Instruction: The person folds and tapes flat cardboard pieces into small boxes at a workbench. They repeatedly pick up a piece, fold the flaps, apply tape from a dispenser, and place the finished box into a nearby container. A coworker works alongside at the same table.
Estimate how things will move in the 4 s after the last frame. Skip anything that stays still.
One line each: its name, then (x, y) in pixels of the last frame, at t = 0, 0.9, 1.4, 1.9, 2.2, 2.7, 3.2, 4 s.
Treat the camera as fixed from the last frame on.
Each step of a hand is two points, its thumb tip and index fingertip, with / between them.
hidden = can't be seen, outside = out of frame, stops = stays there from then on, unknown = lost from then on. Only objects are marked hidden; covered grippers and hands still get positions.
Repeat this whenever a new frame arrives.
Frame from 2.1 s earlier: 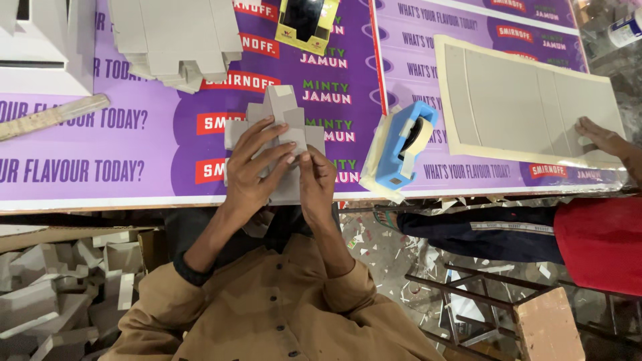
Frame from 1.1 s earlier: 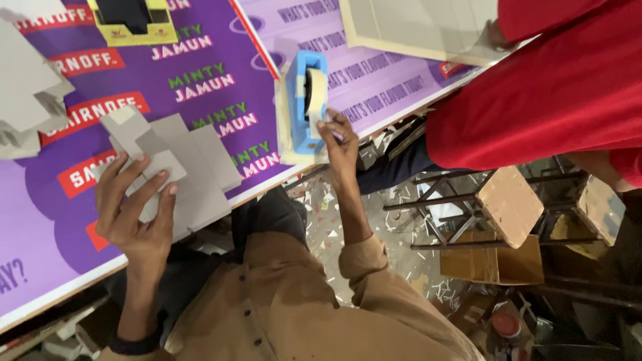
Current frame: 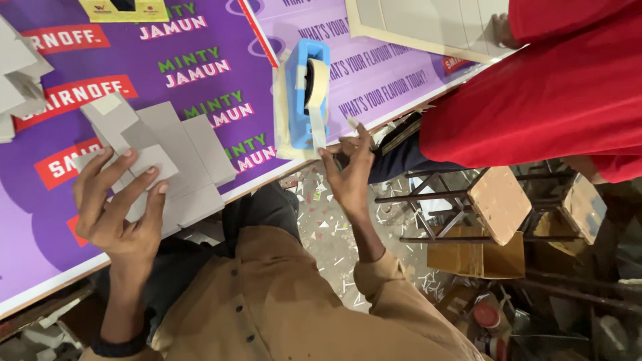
grey cardboard box piece: (130, 148) (129, 157) (136, 152) (128, 152) (128, 162) (132, 158) (121, 161) (129, 160)
piece of masking tape: (353, 121) (184, 115) (188, 133) (172, 129) (141, 112) (165, 134) (160, 151) (174, 180)
left hand: (164, 190)/(154, 179) (184, 213)/(157, 175) (154, 193)/(136, 156) (163, 206)/(130, 162) (178, 207)/(110, 172) (131, 205)/(98, 191) (146, 195)/(129, 188) (151, 199)/(139, 192)
right hand: (323, 145)/(356, 115) (170, 176)/(190, 113) (178, 180)/(193, 129) (165, 186)/(177, 126) (137, 167)/(147, 120) (160, 192)/(148, 150) (169, 188)/(152, 150) (172, 184)/(175, 140)

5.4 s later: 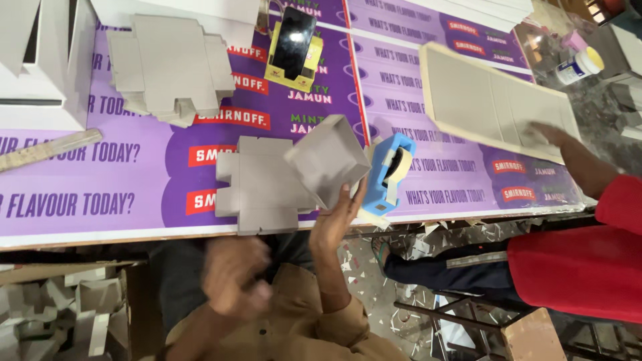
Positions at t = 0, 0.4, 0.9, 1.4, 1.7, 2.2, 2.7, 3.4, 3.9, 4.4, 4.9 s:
grey cardboard box piece: (265, 185) (265, 185) (277, 190) (278, 205) (271, 222) (295, 218) (307, 191) (294, 165) (300, 160) (310, 153) (335, 146)
left hand: (274, 269)/(264, 247) (333, 325)/(337, 320) (251, 209)/(235, 183) (248, 201)/(232, 174) (247, 199)/(246, 192) (260, 214)/(259, 184) (298, 206)/(283, 166) (297, 187)/(302, 174) stops
right hand: (336, 193)/(353, 176) (191, 281)/(188, 247) (304, 186)/(327, 165) (329, 202)/(328, 193) (327, 209)/(299, 195) (328, 224)/(346, 213) (329, 189)/(312, 177) (305, 186)/(313, 183) (305, 192)/(312, 184) (297, 192)/(303, 185) (299, 189)/(304, 183)

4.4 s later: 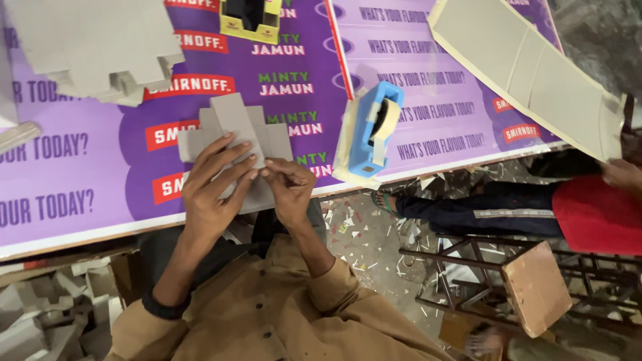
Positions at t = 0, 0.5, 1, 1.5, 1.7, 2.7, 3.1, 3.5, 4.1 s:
grey cardboard box piece: (239, 140) (244, 133) (249, 131) (252, 123) (249, 124) (244, 124) (241, 142) (240, 128) (276, 164)
piece of masking tape: hidden hidden hidden (381, 154) (387, 155) (430, 164) (328, 117) (291, 115) (283, 133)
left hand: (257, 171)/(256, 155) (259, 168)/(258, 154) (255, 162)/(258, 150) (254, 162)/(255, 152) (254, 163)/(256, 152) (262, 158)/(263, 149) (258, 184)/(250, 153) (254, 176)/(260, 150) (249, 192)/(244, 156)
right hand: (264, 172)/(269, 164) (264, 170)/(267, 162) (396, 158)/(388, 154) (379, 165)/(380, 172) (394, 176)/(398, 181) (365, 188)/(429, 164) (263, 172)/(328, 124) (259, 167)/(302, 120) (273, 171)/(285, 136)

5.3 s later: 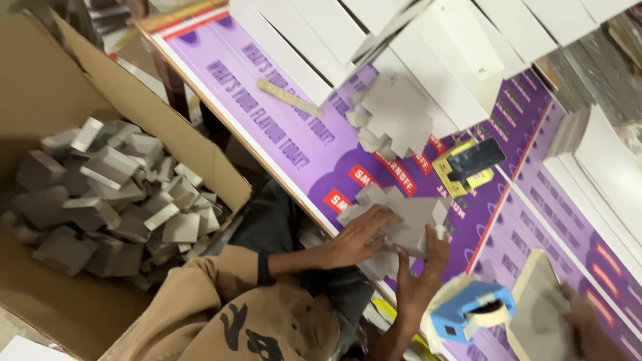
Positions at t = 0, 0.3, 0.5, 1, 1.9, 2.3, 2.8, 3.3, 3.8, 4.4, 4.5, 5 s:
grey cardboard box piece: (411, 223) (397, 201) (420, 204) (428, 217) (434, 226) (390, 276) (414, 247) (422, 216) (426, 221) (436, 221) stops
piece of masking tape: (440, 231) (443, 213) (454, 237) (418, 244) hidden hidden hidden hidden hidden hidden hidden hidden
left hand: (382, 235)/(396, 212) (402, 236)/(410, 227) (408, 227)/(420, 220) (408, 238)/(418, 234) (410, 256)/(423, 255) (389, 280)/(413, 247) (401, 249)/(419, 227) (418, 242)/(435, 232) (423, 240)/(432, 231) (429, 242)/(438, 238) (428, 244)/(437, 240) (424, 242)/(435, 238)
right hand: (400, 245)/(429, 225) (389, 227)/(422, 209) (425, 239)/(454, 234) (417, 248)/(450, 246) (402, 252)/(450, 250) (410, 302)/(434, 273) (430, 264)/(465, 262) (418, 239)/(415, 236) (417, 247)/(422, 243) (493, 340)/(498, 339) (493, 343)/(481, 332) (484, 335)/(478, 339)

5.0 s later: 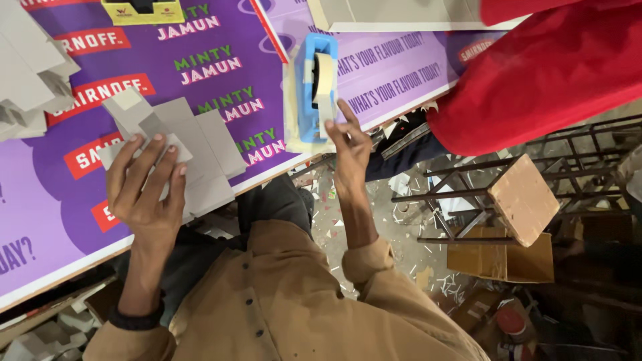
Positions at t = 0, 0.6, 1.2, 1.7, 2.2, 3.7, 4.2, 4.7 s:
grey cardboard box piece: (145, 135) (136, 136) (130, 132) (147, 152) (127, 148) (121, 174) (139, 161) (142, 166)
piece of masking tape: (325, 118) (354, 92) (363, 113) (213, 120) (173, 120) (162, 143) (223, 162) (175, 187)
left hand: (175, 165)/(170, 153) (175, 161)/(171, 151) (171, 163)/(166, 153) (160, 185)/(157, 162) (169, 181)/(154, 154) (145, 213)/(108, 197) (154, 194)/(141, 190) (170, 208)/(154, 192)
right hand: (326, 127)/(327, 135) (330, 122)/(355, 92) (343, 139)/(367, 115) (197, 182)/(218, 120) (162, 172)/(175, 115) (162, 198)/(159, 142) (213, 166)/(218, 150) (172, 192)/(193, 144)

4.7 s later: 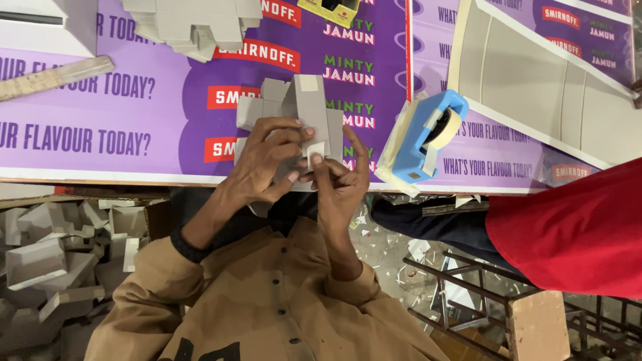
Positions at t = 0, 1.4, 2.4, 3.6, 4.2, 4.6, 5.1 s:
grey cardboard box piece: (306, 122) (318, 128) hidden hidden hidden hidden hidden
grey cardboard box piece: (271, 122) (271, 122) (303, 119) (326, 144) (338, 145) (347, 118) (320, 102)
left hand: (305, 167)/(303, 148) (308, 175)/(291, 125) (260, 149)/(238, 118) (283, 162)/(306, 159) (286, 160)/(282, 128) (314, 167)/(291, 113) (324, 156)/(326, 138)
right hand: (314, 155)/(347, 126) (314, 154)/(346, 123) (320, 135)/(347, 108) (362, 153)/(334, 137) (393, 173)/(368, 153) (379, 152)/(342, 110) (344, 135)/(330, 141)

